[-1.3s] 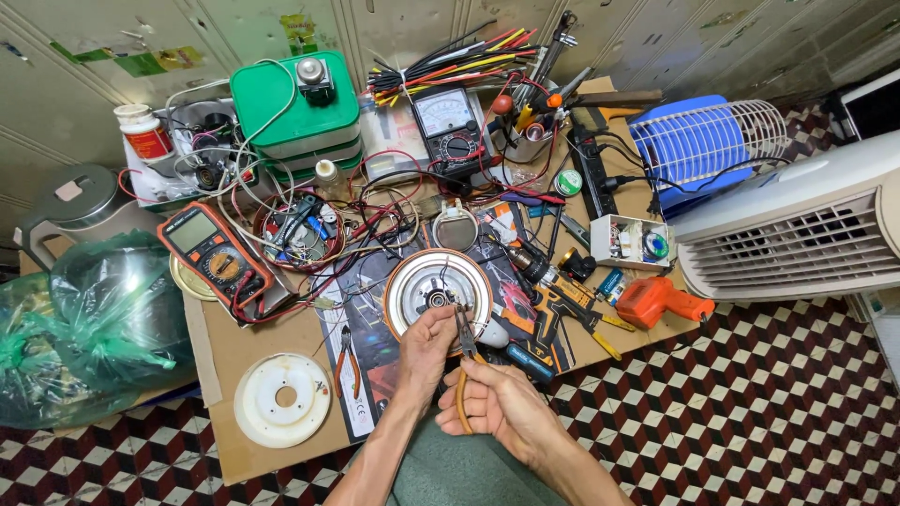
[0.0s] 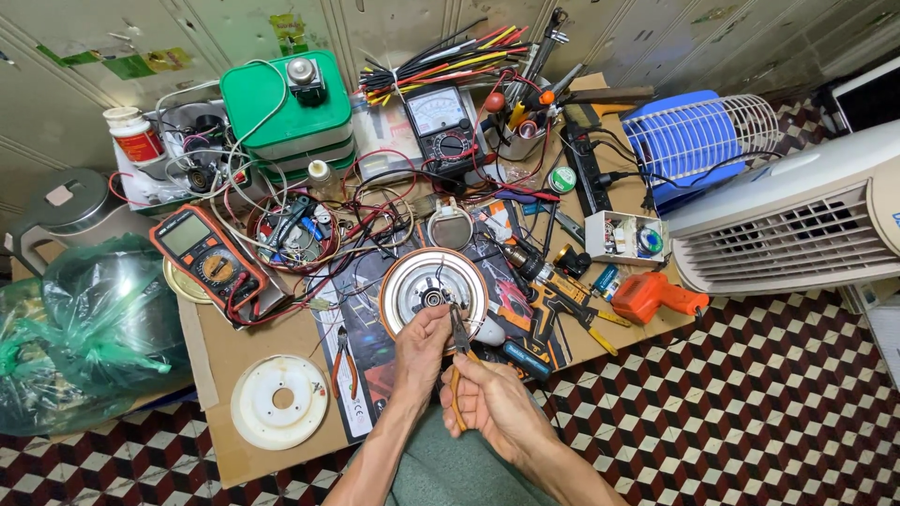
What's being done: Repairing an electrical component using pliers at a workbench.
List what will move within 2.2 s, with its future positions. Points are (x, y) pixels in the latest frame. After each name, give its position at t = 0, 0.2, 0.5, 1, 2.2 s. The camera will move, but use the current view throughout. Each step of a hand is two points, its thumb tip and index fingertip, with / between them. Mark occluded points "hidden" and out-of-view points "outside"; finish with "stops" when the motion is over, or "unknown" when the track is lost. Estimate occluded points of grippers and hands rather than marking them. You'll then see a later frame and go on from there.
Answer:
yellow-handled pliers: (461, 360) (461, 360) (461, 359) (461, 360) (489, 301)
left hand: (451, 316)/(456, 310) (451, 314)/(456, 310) (451, 313)/(456, 309) (451, 315)/(456, 309) (450, 340)/(449, 332)
right hand: (462, 354)/(450, 384) (462, 354)/(448, 383) (461, 354)/(449, 383) (462, 354)/(449, 383) (471, 299)/(474, 296)

